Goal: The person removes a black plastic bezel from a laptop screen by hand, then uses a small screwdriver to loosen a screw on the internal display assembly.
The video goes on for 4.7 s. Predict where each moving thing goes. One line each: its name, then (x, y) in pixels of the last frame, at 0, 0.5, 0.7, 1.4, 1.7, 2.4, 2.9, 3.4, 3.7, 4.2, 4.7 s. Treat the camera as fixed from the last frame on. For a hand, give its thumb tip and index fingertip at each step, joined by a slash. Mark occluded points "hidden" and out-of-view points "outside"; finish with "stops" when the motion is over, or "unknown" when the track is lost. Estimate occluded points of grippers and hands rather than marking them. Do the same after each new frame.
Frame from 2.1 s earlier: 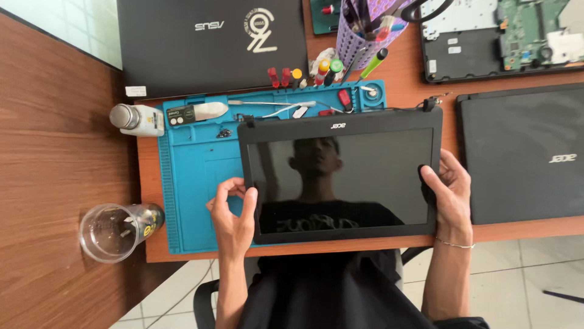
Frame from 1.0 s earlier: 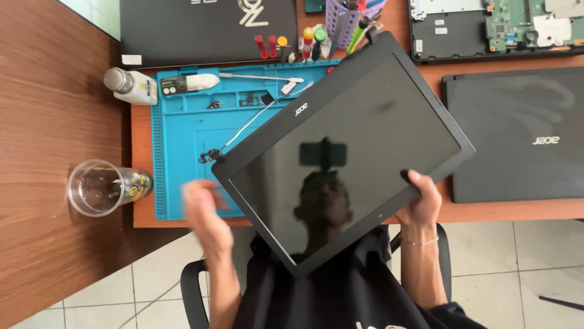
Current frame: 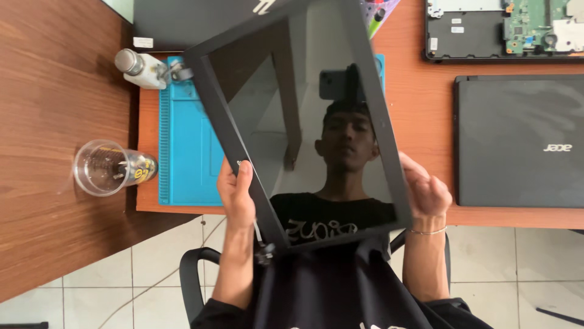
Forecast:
black Acer laptop screen with bezel: (298, 123) (326, 138) (337, 153) (322, 132) (319, 124) (319, 123) stops
left hand: (248, 161)/(249, 147) (199, 200)/(240, 159) (167, 205)/(229, 166) (239, 154)/(231, 147) (240, 144)/(228, 141) (245, 141)/(230, 142) (244, 140)/(231, 140) (241, 136)/(231, 132) (253, 155)/(247, 146) (269, 175)/(275, 159) (323, 179)/(322, 161)
right hand: (437, 182)/(387, 154) (424, 142)/(415, 129) (435, 137)/(424, 130) (399, 119)/(402, 95) (395, 108)/(406, 85) (393, 107)/(407, 84) (392, 109)/(408, 84) (339, 182)/(339, 148) (340, 184)/(342, 159) (343, 181)/(345, 159) (344, 181)/(346, 161)

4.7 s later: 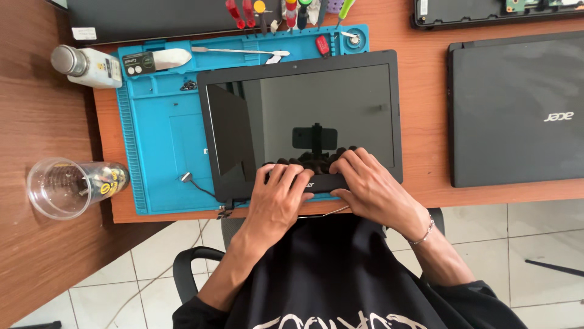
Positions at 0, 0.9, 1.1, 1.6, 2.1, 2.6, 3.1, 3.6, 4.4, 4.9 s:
left hand: (314, 193)/(311, 173) (312, 188)/(309, 166) (315, 186)/(309, 164) (314, 184)/(307, 166) (320, 185)/(313, 164) (323, 187)/(314, 166) (311, 187)/(301, 165) (312, 185)/(299, 167) (308, 184)/(306, 164) (308, 185)/(304, 168)
right hand: (337, 193)/(337, 171) (331, 190)/(335, 168) (330, 189)/(335, 167) (323, 189)/(331, 162) (327, 187)/(327, 164) (333, 189)/(332, 166) (331, 188)/(335, 163) (324, 187)/(326, 164) (321, 190)/(320, 165) (323, 194)/(322, 167)

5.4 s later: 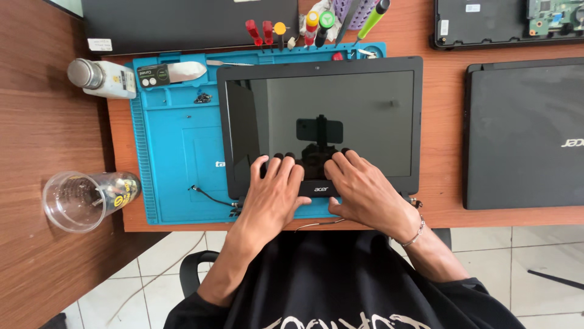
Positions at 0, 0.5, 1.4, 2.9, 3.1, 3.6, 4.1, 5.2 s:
left hand: (311, 198)/(298, 175) (301, 200)/(286, 173) (286, 201)/(272, 176) (267, 199)/(253, 174) (268, 200)/(255, 175) (268, 198)/(259, 181) (271, 199)/(260, 179) (321, 204)/(314, 175)
right hand: (333, 201)/(334, 178) (327, 200)/(334, 178) (298, 201)/(301, 180) (276, 204)/(276, 182) (277, 203)/(275, 180) (278, 203)/(275, 180) (280, 204)/(283, 180) (351, 201)/(363, 179)

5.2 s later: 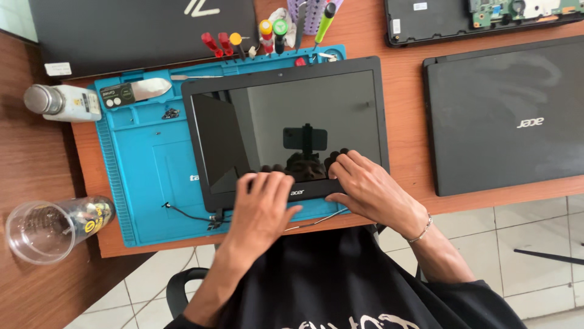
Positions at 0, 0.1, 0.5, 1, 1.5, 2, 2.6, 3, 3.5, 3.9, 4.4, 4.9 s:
left hand: (300, 207)/(290, 179) (310, 204)/(299, 179) (327, 200)/(319, 176) (336, 199)/(327, 175) (337, 201)/(329, 178) (337, 197)/(336, 176) (344, 199)/(338, 177) (346, 200)/(337, 178) (345, 198)/(339, 176) (345, 198)/(338, 176) (344, 198)/(338, 176) (298, 205)/(282, 185)
right hand: (329, 201)/(338, 178) (330, 201)/(339, 178) (335, 202)/(340, 179) (357, 202)/(349, 171) (357, 203)/(353, 178) (354, 204)/(352, 178) (354, 200)/(354, 175) (356, 203)/(362, 177) (355, 201)/(360, 175) (353, 202)/(351, 177) (351, 205)/(351, 176) (344, 205)/(352, 180)

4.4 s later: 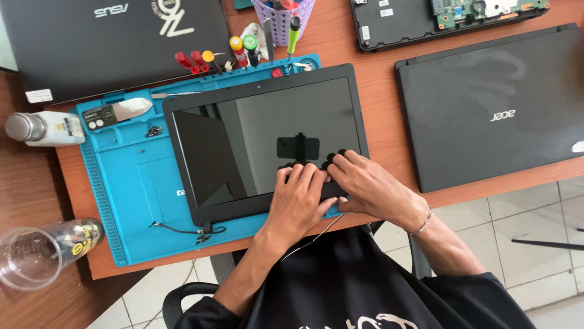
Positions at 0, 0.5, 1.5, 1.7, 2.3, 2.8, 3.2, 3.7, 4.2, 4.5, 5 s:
black Acer laptop screen with bezel: (268, 143) (275, 143) (269, 147) (268, 147) (266, 147) (267, 149) (266, 148) (266, 151) (266, 150) (266, 151) (252, 153)
left hand: (333, 200)/(325, 178) (289, 210)/(271, 191) (240, 220)/(216, 199) (239, 220)/(217, 200) (231, 221)/(210, 201) (231, 224)/(213, 207) (231, 225)/(212, 204) (228, 228)/(213, 212) (227, 231)/(214, 210) (226, 232)/(215, 213) (258, 221)/(249, 200)
right hand: (340, 205)/(338, 177) (333, 206)/(339, 181) (242, 224)/(236, 201) (243, 225)/(235, 202) (234, 222)/(233, 202) (231, 218)/(232, 202) (235, 230)/(231, 203) (240, 229)/(235, 208) (239, 228)/(233, 209) (249, 226)/(238, 208) (294, 214)/(288, 190)

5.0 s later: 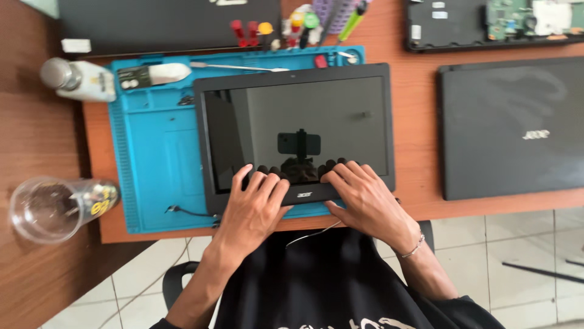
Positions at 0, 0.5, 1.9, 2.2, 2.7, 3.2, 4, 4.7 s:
left hand: (289, 206)/(284, 184) (295, 206)/(288, 184) (371, 205)/(368, 175) (373, 199)/(369, 177) (372, 201)/(370, 178) (373, 201)/(372, 177) (374, 198)/(373, 177) (376, 205)/(379, 173)
right hand: (328, 205)/(327, 180) (350, 203)/(349, 183) (400, 175)/(398, 153) (399, 176)/(398, 156) (398, 175)/(398, 153) (392, 171)/(395, 152) (387, 172)/(397, 144) (386, 174)/(395, 143)

